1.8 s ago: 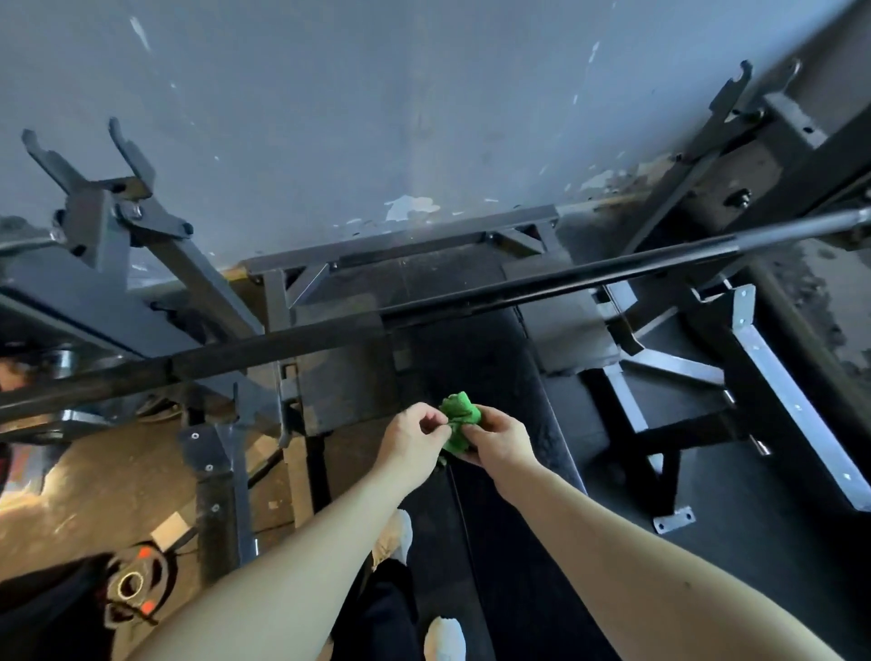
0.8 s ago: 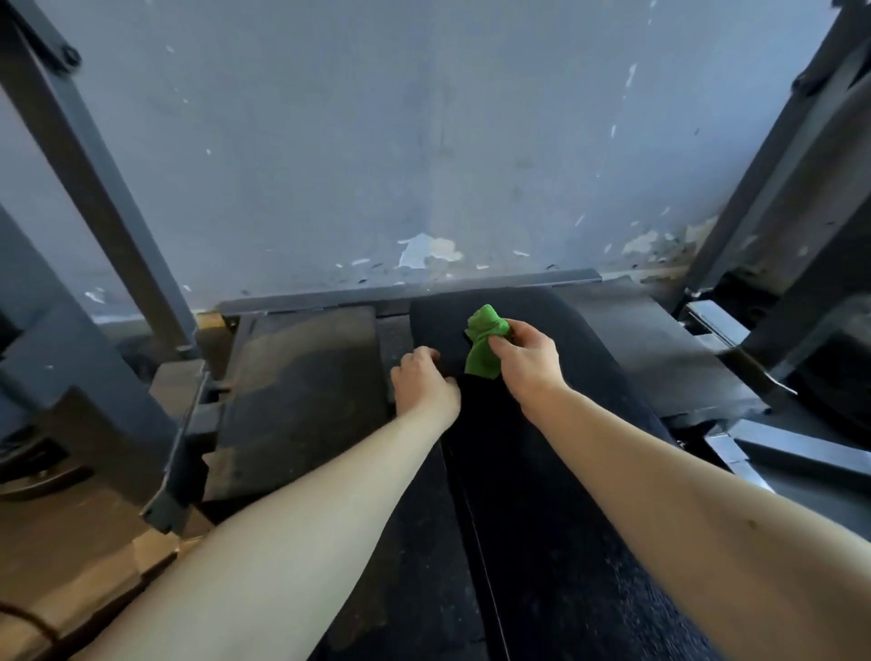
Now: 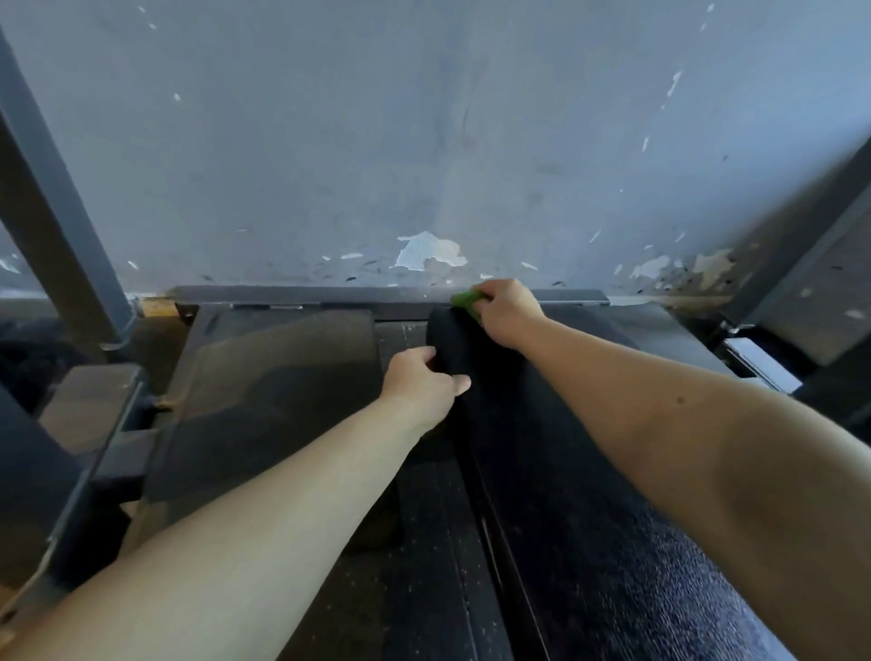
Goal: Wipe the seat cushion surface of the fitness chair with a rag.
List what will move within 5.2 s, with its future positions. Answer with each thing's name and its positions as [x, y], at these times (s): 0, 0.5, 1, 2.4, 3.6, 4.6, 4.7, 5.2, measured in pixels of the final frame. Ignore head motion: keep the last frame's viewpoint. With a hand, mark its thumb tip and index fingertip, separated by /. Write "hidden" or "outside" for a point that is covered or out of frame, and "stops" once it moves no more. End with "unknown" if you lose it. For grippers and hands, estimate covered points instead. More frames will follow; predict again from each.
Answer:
green rag with black trim: [468, 301] [539, 296] [512, 297] [411, 346] [443, 419] [453, 436] [456, 451] [471, 489]
left hand: [463, 378]/[451, 354] [458, 370]/[446, 343] [458, 365]/[437, 336] [399, 325]/[394, 324] [431, 376]/[440, 389] [444, 428]/[447, 433] [448, 441]/[450, 447] [463, 485]/[466, 487]
right hand: [473, 305]/[462, 306] [551, 299]/[546, 301] [526, 296]/[522, 302] [428, 347]/[407, 329] [460, 382]/[452, 360] [463, 384]/[452, 358] [470, 393]/[458, 360] [486, 444]/[469, 410]

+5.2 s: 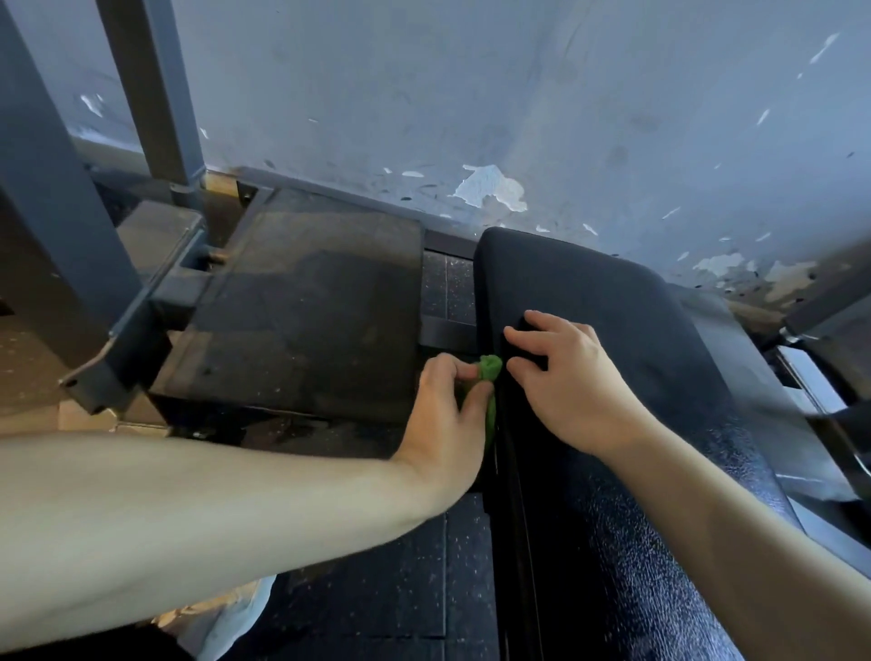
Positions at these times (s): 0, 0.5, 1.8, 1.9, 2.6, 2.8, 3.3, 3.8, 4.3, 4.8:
green rag with black trim: [489, 388] [494, 435] [488, 431] [484, 407] [461, 402] [457, 380] [461, 365] [492, 397] [505, 418] [475, 465]
left hand: [482, 384]/[484, 385] [486, 421]/[486, 430] [488, 379]/[483, 396] [485, 351]/[479, 368] [472, 351]/[475, 358] [483, 323]/[484, 328] [470, 322]/[471, 332] [476, 325]/[470, 367] [544, 343]/[525, 380] [469, 438]/[478, 430]
right hand: [514, 354]/[504, 321] [520, 378]/[514, 341] [516, 384]/[510, 351] [517, 386]/[511, 353] [516, 381]/[500, 330] [488, 372]/[480, 322] [502, 342]/[503, 338] [507, 376]/[523, 368] [537, 396]/[534, 369] [542, 553]/[529, 517]

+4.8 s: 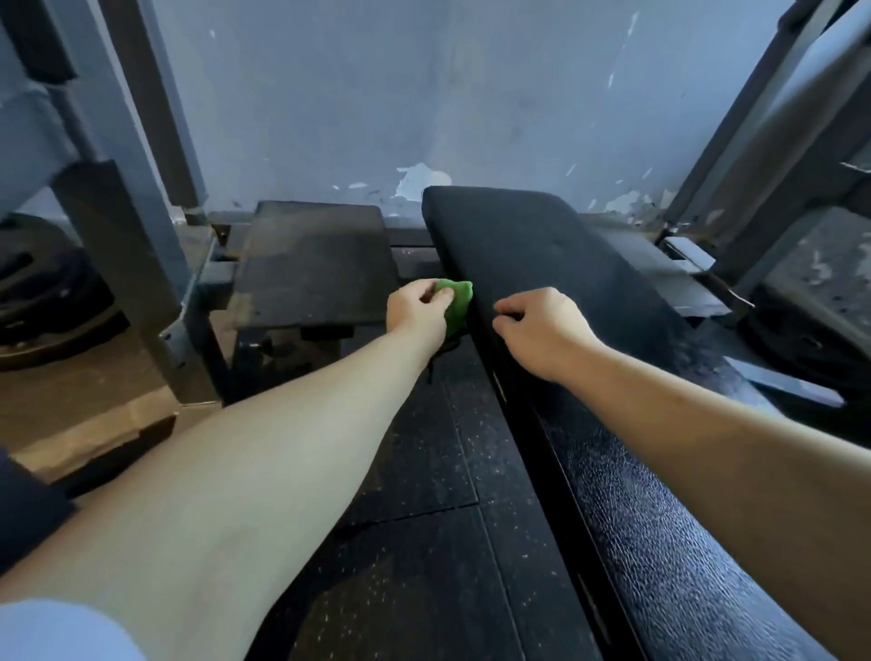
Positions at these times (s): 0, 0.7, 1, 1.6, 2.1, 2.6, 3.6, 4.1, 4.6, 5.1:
green rag with black trim: [455, 307] [452, 278] [469, 316] [467, 304] [479, 336] [489, 355] [500, 392] [508, 409] [510, 418] [496, 379]
left hand: [445, 288]/[450, 285] [452, 271]/[453, 273] [466, 314]/[477, 304] [457, 307]/[473, 293] [470, 337]/[486, 322] [481, 354]/[497, 339] [495, 389]/[507, 373] [501, 407]/[509, 392] [510, 413]/[522, 401] [489, 388]/[509, 366]
right hand: [500, 318]/[491, 313] [494, 330]/[479, 304] [498, 327]/[477, 305] [502, 328]/[475, 305] [528, 355]/[533, 370] [527, 357]/[534, 370] [530, 355]/[531, 357] [527, 352]/[530, 355] [523, 352]/[528, 357] [547, 387]/[529, 370]

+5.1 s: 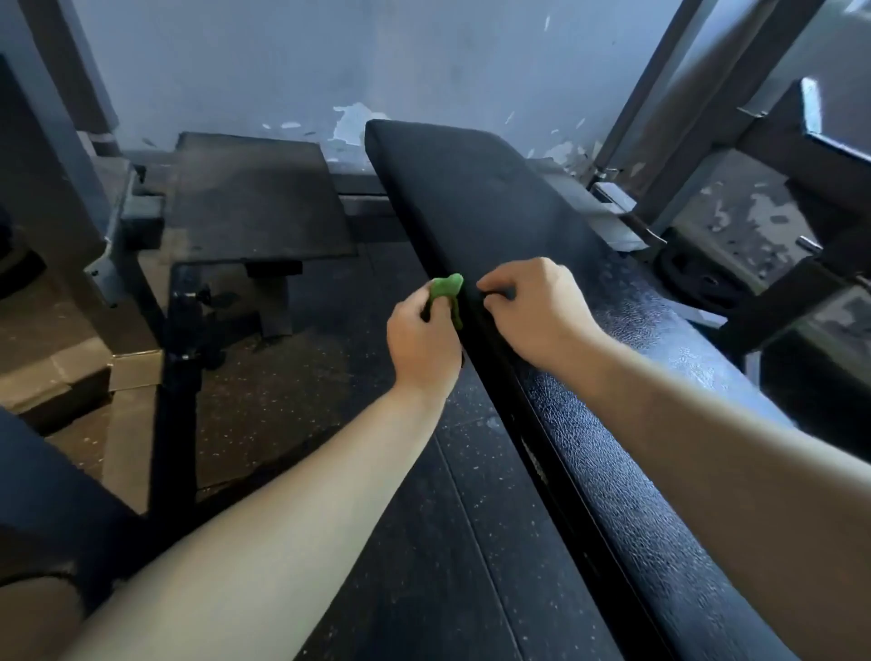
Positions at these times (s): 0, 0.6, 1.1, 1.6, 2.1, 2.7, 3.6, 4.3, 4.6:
green rag with black trim: [448, 294] [455, 306] [473, 339] [465, 340] [474, 371] [485, 358] [477, 360] [511, 420] [495, 372]
left hand: [441, 303]/[459, 281] [447, 302]/[445, 294] [468, 346]/[479, 374] [460, 343]/[464, 350] [470, 378]/[476, 387] [482, 350]/[484, 373] [473, 358]/[474, 360] [507, 417]/[503, 445] [486, 371]/[482, 387]
right hand: [493, 296]/[477, 283] [532, 372]/[514, 359] [523, 378]/[505, 361] [523, 382]/[514, 364] [512, 381]/[502, 364] [531, 375]/[516, 366] [560, 412]/[535, 388] stops

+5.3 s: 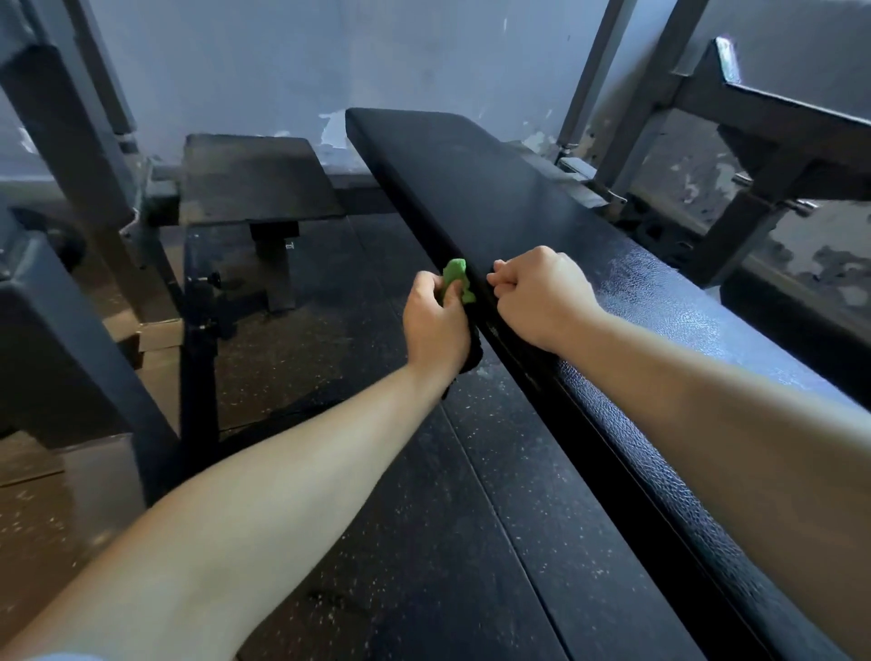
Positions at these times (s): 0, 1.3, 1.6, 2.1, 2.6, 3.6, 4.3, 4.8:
green rag with black trim: [457, 282] [492, 326] [505, 351] [489, 324] [490, 330] [577, 449] [540, 489] [470, 546]
left hand: [453, 284]/[455, 297] [489, 311]/[484, 328] [500, 348]/[498, 361] [486, 320]/[483, 332] [484, 322]/[482, 332] [568, 439]/[572, 447] [554, 425]/[540, 444] [474, 478]/[493, 501]
right hand: [506, 285]/[487, 276] [559, 359]/[541, 353] [557, 360]/[539, 348] [555, 355]/[534, 340] [553, 352]/[535, 334] [635, 441]/[611, 425] [635, 448]/[609, 428] [474, 580]/[480, 557]

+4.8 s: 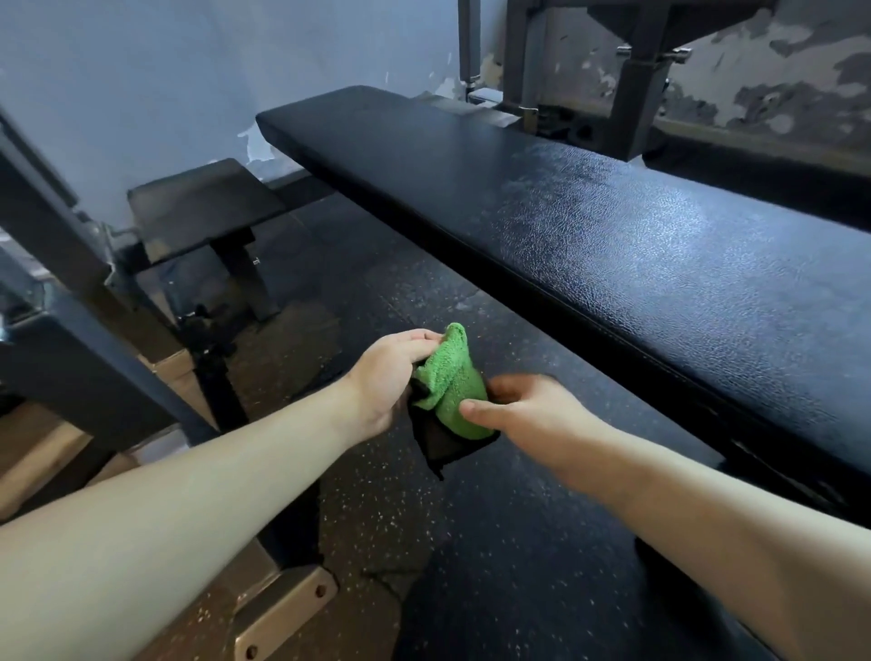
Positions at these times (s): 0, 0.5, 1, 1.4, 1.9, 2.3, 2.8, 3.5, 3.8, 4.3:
green rag with black trim: [450, 391] [468, 420] [482, 422] [484, 433] [454, 437] [465, 457] [469, 446] [459, 437] [458, 348] [502, 254]
left hand: [439, 345]/[458, 355] [424, 399]/[436, 387] [447, 416]/[468, 393] [443, 398]/[454, 405] [427, 393]/[431, 406] [439, 455]/[483, 399] [449, 369]/[450, 382] [440, 416]/[424, 411] [473, 302]/[450, 334] [488, 237]/[487, 232]
right hand: [457, 408]/[462, 398] [473, 372]/[487, 376] [490, 374]/[475, 391] [499, 395]/[484, 406] [498, 455]/[482, 396] [495, 442]/[489, 426] [486, 424]/[472, 440] [473, 437]/[486, 441] [477, 326]/[479, 338] [517, 228]/[507, 231]

